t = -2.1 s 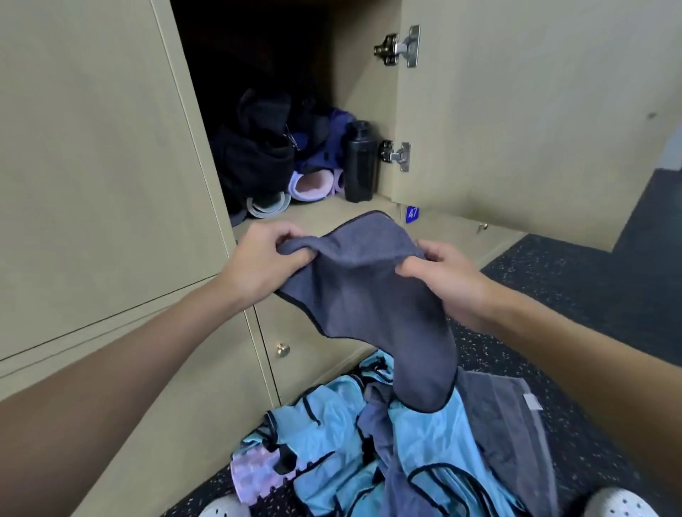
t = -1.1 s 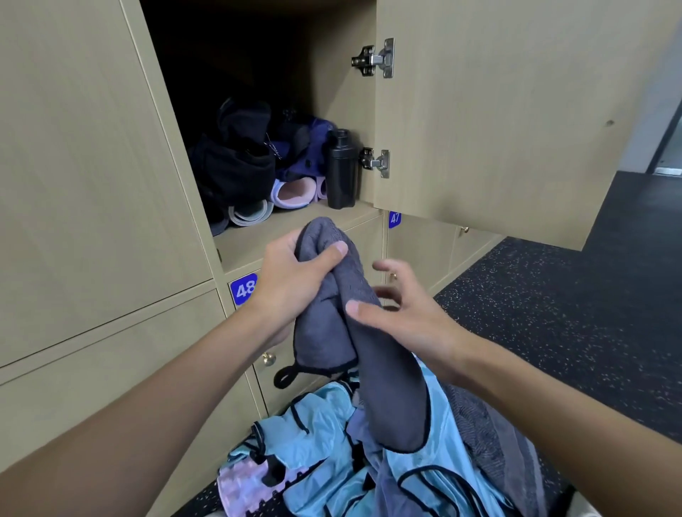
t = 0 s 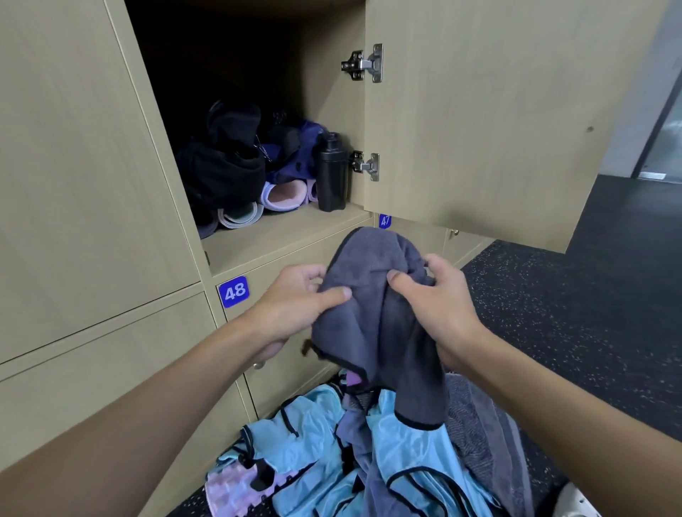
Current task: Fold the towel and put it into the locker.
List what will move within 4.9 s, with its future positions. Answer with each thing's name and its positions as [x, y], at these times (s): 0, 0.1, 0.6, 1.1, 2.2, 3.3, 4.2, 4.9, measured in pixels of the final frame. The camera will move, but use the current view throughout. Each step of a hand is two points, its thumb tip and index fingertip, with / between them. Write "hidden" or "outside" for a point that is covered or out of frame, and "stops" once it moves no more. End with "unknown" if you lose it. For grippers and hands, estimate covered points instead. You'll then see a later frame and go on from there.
dark gray towel with black trim: [378, 320] [373, 313] [395, 326] [365, 335] [375, 334] [383, 297] [361, 293] [369, 286]
left hand: [347, 292]/[349, 287] [337, 267]/[350, 265] [388, 307]/[338, 266] [323, 268]/[333, 254] [374, 292]/[364, 278] [305, 265]/[298, 228] [279, 237]/[278, 219] [279, 233]/[277, 213]
right hand: [389, 272]/[394, 264] [370, 279]/[389, 239] [390, 260]/[400, 282] [378, 296]/[388, 274] [391, 297]/[371, 296] [477, 285]/[475, 243] [471, 290]/[454, 251] [482, 268]/[477, 248]

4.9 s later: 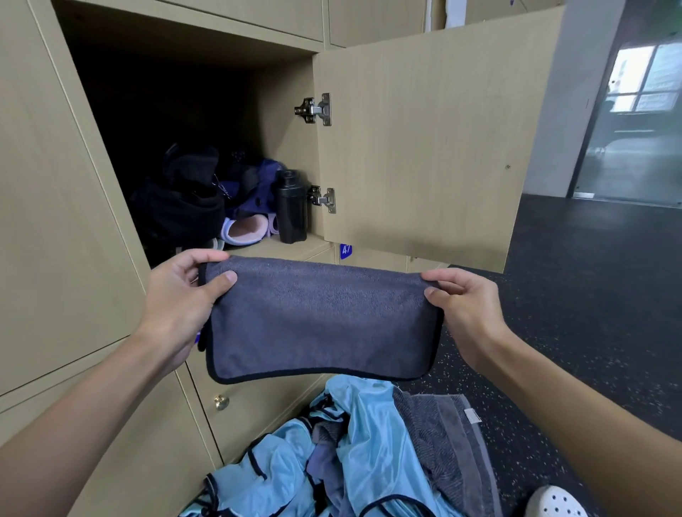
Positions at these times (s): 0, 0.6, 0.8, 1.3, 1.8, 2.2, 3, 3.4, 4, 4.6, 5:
dark gray towel with black trim: [322, 318] [329, 333] [344, 367] [341, 369] [335, 363] [328, 339] [344, 348] [345, 385] [348, 333] [259, 286] [211, 273]
left hand: [233, 272]/[230, 253] [291, 284]/[300, 262] [353, 330]/[356, 298] [346, 315]/[348, 286] [329, 303]/[338, 297] [237, 289]/[246, 274] [285, 302]/[269, 314] [340, 303]/[354, 323] [314, 283]/[305, 258] [232, 287]/[229, 267] [214, 271]/[191, 247]
right hand: [426, 294]/[419, 276] [391, 301]/[372, 274] [358, 312]/[346, 289] [361, 310]/[346, 286] [359, 304]/[349, 285] [432, 298]/[427, 302] [439, 295]/[444, 292] [348, 334]/[336, 334] [368, 311]/[386, 270] [267, 281]/[268, 251] [217, 275]/[218, 250]

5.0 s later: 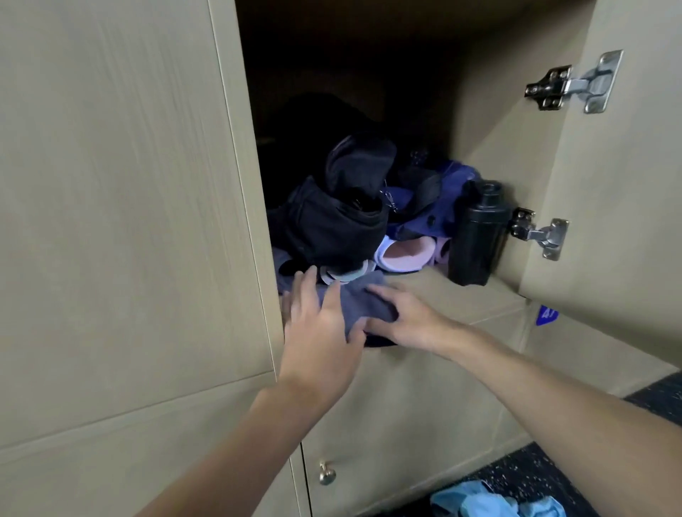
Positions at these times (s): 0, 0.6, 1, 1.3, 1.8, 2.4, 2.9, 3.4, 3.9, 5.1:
dark gray towel with black trim: [352, 304] [325, 302] [327, 298] [325, 302] [332, 310] stops
left hand: [356, 318]/[335, 276] [352, 327]/[334, 301] [348, 331]/[334, 301] [386, 363]/[372, 335] outside outside outside outside [476, 425]/[484, 435] outside
right hand: [358, 318]/[366, 280] [359, 318]/[353, 291] [363, 327]/[362, 289] [418, 393]/[416, 347] outside outside outside outside outside [590, 438]/[603, 395]

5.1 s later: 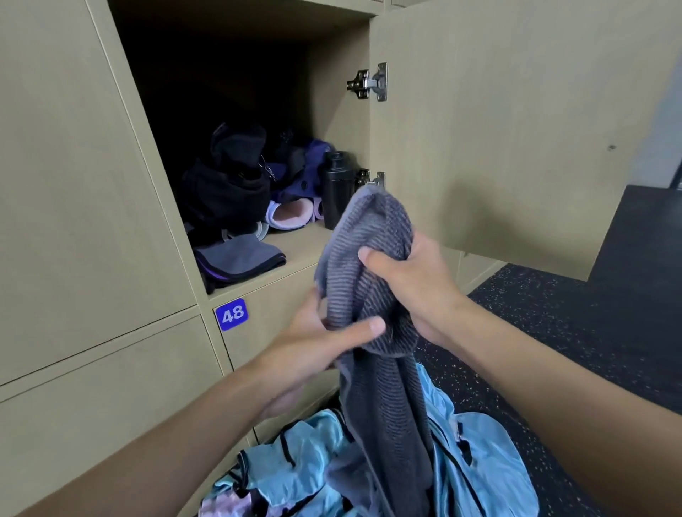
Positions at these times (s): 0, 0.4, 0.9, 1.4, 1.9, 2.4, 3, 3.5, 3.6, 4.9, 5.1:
gray striped towel: [378, 341] [359, 349] [353, 379] [341, 373] [339, 394] [353, 388] [342, 371] [354, 388] [364, 388] [394, 386] [384, 380]
left hand: [388, 325]/[366, 289] [326, 252]/[319, 244] [360, 308]/[354, 296] [336, 282]/[299, 282] [340, 289]/[346, 285] [321, 275]/[349, 287] [310, 300]/[308, 260] [313, 283]/[329, 256] [333, 304]/[339, 275] [339, 325]/[343, 287] [373, 330]/[368, 345]
right hand: [356, 252]/[367, 239] [341, 326]/[339, 295] [386, 251]/[371, 278] [378, 255]/[368, 276] [343, 306]/[329, 273] [332, 315]/[335, 272] [397, 271]/[388, 255] [354, 316]/[354, 288] [367, 298]/[359, 278] [389, 286]/[388, 296] [394, 289]/[389, 294]

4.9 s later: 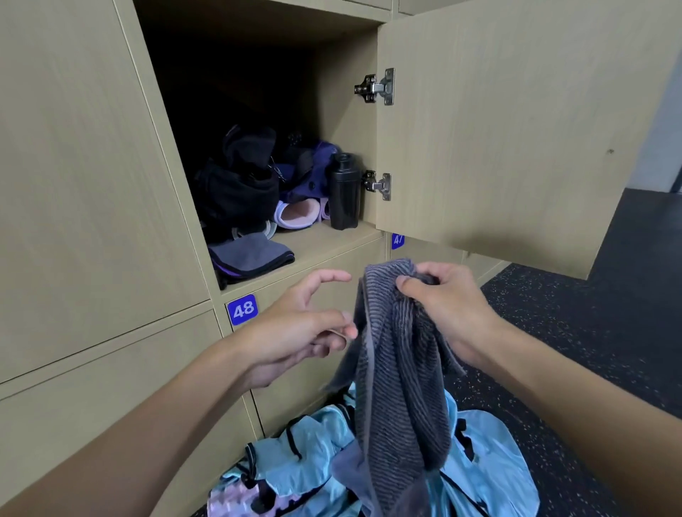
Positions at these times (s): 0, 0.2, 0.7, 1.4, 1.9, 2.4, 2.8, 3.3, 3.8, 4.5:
gray striped towel: [400, 378] [391, 372] [352, 377] [350, 348] [350, 368] [372, 343] [375, 357] [394, 355] [380, 418] [366, 404]
left hand: [350, 318]/[353, 282] [382, 322]/[376, 337] [282, 271]/[285, 282] [265, 286]/[260, 258] [260, 281]/[253, 254] [262, 277]/[258, 260] [263, 276]/[259, 273] [287, 273]/[282, 293] [370, 299]/[365, 316] [340, 297]/[355, 294]
right hand: [397, 282]/[396, 291] [402, 285]/[397, 290] [443, 305]/[425, 286] [448, 312]/[454, 269] [447, 321]/[437, 291] [484, 269]/[479, 272] [484, 289]/[476, 282] [494, 289]/[484, 282] [413, 345]/[370, 332] [420, 365]/[417, 359]

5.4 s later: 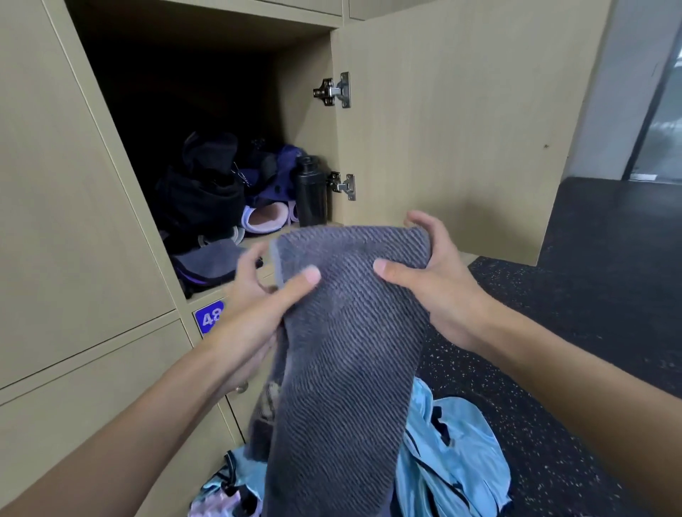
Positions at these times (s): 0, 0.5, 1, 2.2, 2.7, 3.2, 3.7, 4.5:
gray striped towel: [346, 362] [361, 344] [369, 338] [345, 304] [341, 308] [326, 291] [270, 237] [223, 243]
left hand: [318, 276]/[280, 239] [332, 304]/[278, 240] [320, 314]/[312, 271] [321, 305]/[244, 237] [302, 302]/[280, 249] [289, 292]/[277, 278] [255, 237]/[242, 217] [234, 251]/[216, 238]
right hand: [372, 271]/[400, 212] [378, 264]/[410, 204] [388, 260]/[399, 222] [369, 276]/[403, 211] [370, 327]/[368, 228] [353, 288]/[351, 265] [295, 211]/[298, 198] [242, 240]/[242, 219]

